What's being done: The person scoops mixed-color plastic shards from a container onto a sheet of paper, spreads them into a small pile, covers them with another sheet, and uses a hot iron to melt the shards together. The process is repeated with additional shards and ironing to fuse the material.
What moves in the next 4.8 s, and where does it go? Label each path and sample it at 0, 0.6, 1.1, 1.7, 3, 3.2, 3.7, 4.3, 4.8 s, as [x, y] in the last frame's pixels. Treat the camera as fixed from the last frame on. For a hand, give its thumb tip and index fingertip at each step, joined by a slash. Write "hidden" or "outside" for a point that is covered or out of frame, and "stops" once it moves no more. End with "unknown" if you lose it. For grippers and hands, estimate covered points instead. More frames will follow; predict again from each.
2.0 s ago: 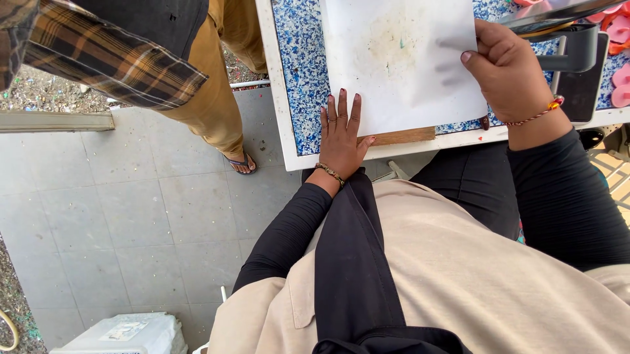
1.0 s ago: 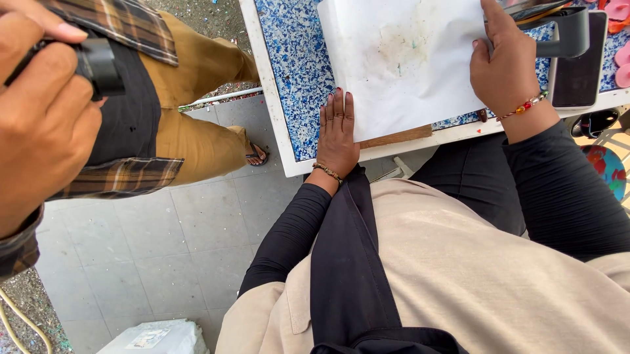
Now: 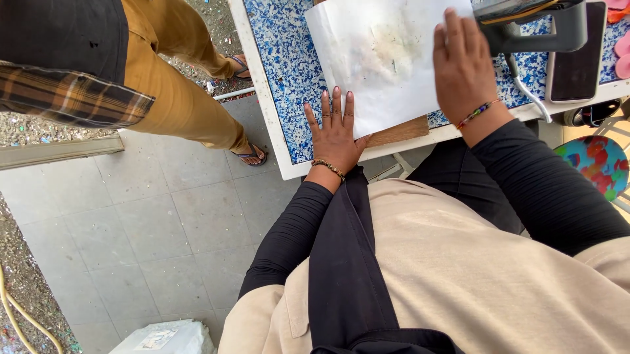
chrome clothes iron with gray handle: [528, 20] [528, 20] [528, 20] [528, 20] [482, 29] [383, 70] [363, 75] [355, 49] [352, 59]
left hand: [370, 135]/[348, 91] [359, 127]/[343, 94] [354, 128]/[337, 94] [337, 119]/[332, 85] [341, 124]/[327, 68] [340, 124]/[326, 68] [340, 124]/[325, 68] [340, 125]/[321, 69] [339, 124]/[318, 71]
right hand: [443, 57]/[442, 30] [426, 110]/[419, 83] [431, 105]/[424, 89] [427, 125]/[417, 108] [487, 12]/outside [388, 55]/[416, 38] [364, 70]/[387, 55] [359, 39]/[380, 17] [354, 52]/[375, 34]

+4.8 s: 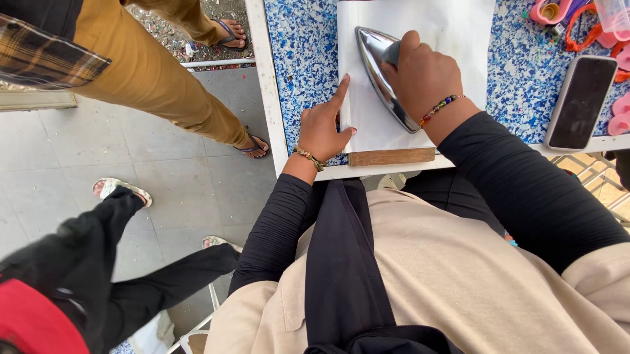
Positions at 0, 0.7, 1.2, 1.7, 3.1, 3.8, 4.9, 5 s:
chrome clothes iron with gray handle: [396, 76] [390, 89] [385, 79] [404, 64] [398, 82] [390, 94] [397, 64] [399, 64]
left hand: [354, 132]/[346, 75] [354, 134]/[345, 76] [354, 138]/[341, 79] [353, 131]/[337, 95] [350, 139]/[347, 141] stops
right hand: [386, 63]/[413, 49] [379, 81]/[403, 70] [371, 72]/[394, 62] [393, 45]/[418, 31] [389, 73]/[415, 59] [383, 83]/[408, 73] [389, 48]/[415, 33] [392, 46]/[418, 30]

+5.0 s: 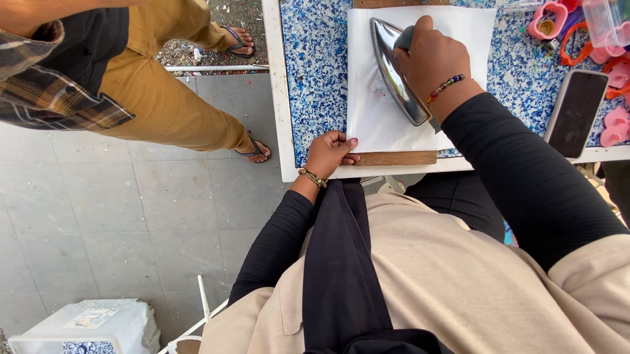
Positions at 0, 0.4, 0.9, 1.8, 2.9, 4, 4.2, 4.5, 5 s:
chrome clothes iron with gray handle: [407, 69] [408, 67] [406, 75] [403, 90] [417, 72] [414, 92] [409, 80] [405, 102] [392, 78]
right hand: [400, 51]/[426, 36] [402, 53]/[429, 37] [398, 62]/[423, 46] [396, 79]/[421, 67] [410, 57]/[437, 41] [409, 83]/[435, 71] [404, 66]/[429, 53] [402, 88]/[425, 76] [386, 64]/[409, 51]

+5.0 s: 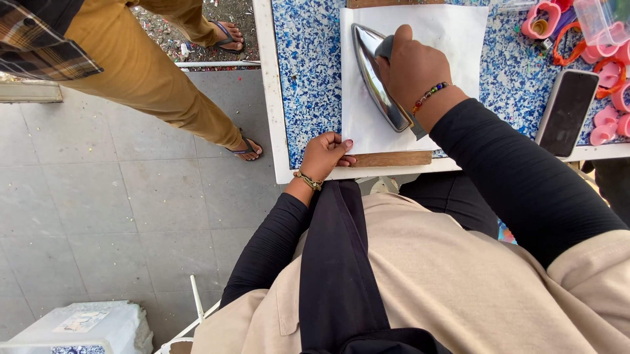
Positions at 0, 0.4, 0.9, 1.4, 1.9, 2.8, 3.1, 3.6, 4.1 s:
chrome clothes iron with gray handle: [388, 75] [382, 87] [381, 84] [399, 76] [395, 71] [405, 106] [401, 106] [403, 104] [402, 101]
left hand: [350, 141]/[348, 145] [350, 141]/[349, 145] [351, 141]/[349, 144] [351, 137]/[349, 141] [350, 136]/[346, 143] [342, 136]/[336, 138] [323, 151]/[279, 120] [336, 174]/[286, 123] [335, 171]/[286, 122]
right hand: [382, 61]/[405, 48] [374, 74]/[397, 60] [373, 74]/[396, 59] [395, 57]/[418, 43] [391, 59]/[415, 44] [405, 103]/[417, 74] [396, 91]/[416, 84] [398, 89]/[420, 82] [397, 85]/[418, 78]

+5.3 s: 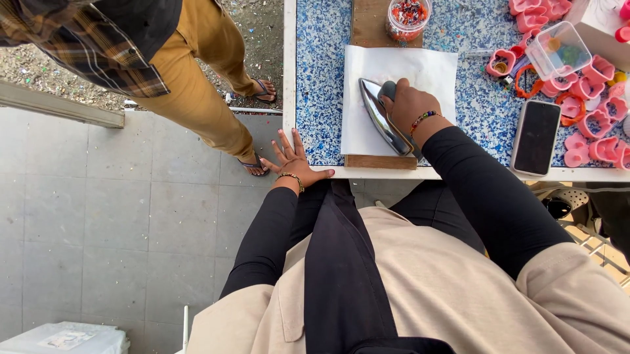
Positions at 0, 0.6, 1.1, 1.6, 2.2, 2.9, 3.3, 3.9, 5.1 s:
white paper sheet: [399, 102] [399, 102] [399, 102] [399, 102] [402, 84] stops
chrome clothes iron with gray handle: [390, 114] [391, 107] [389, 107] [390, 111] [386, 73] [399, 87] [404, 90] [389, 88] [389, 100]
left hand: [333, 174]/[292, 128] [336, 172]/[292, 126] [335, 174]/[294, 127] [343, 148]/[313, 121] [347, 140]/[346, 142] [347, 141]/[345, 144] stops
right hand: [385, 96]/[403, 94] [384, 97]/[403, 93] [384, 90]/[401, 88] [383, 103]/[403, 98] [386, 56]/[405, 43] [400, 73]/[419, 67] [404, 78]/[426, 71] [387, 68]/[405, 63] [385, 93]/[407, 86]

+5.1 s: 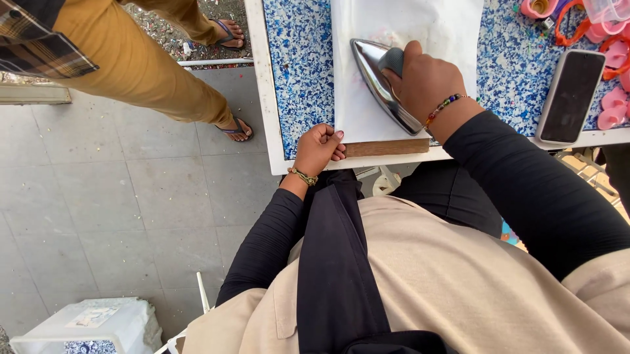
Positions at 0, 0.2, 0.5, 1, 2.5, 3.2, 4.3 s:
chrome clothes iron with gray handle: [392, 83] [390, 83] [398, 88] [409, 84] [390, 84] [378, 87] [399, 74]
left hand: [340, 133]/[339, 137] [340, 133]/[339, 139] [340, 134]/[339, 139] [340, 134]/[339, 139] [341, 109]/[335, 117] [336, 109]/[334, 117] [334, 98]/[331, 103]
right hand: [387, 74]/[414, 64] [388, 72]/[414, 62] [397, 81]/[424, 72] [410, 73]/[439, 62] [383, 72]/[410, 69] [373, 75]/[395, 62] [392, 53]/[419, 41]

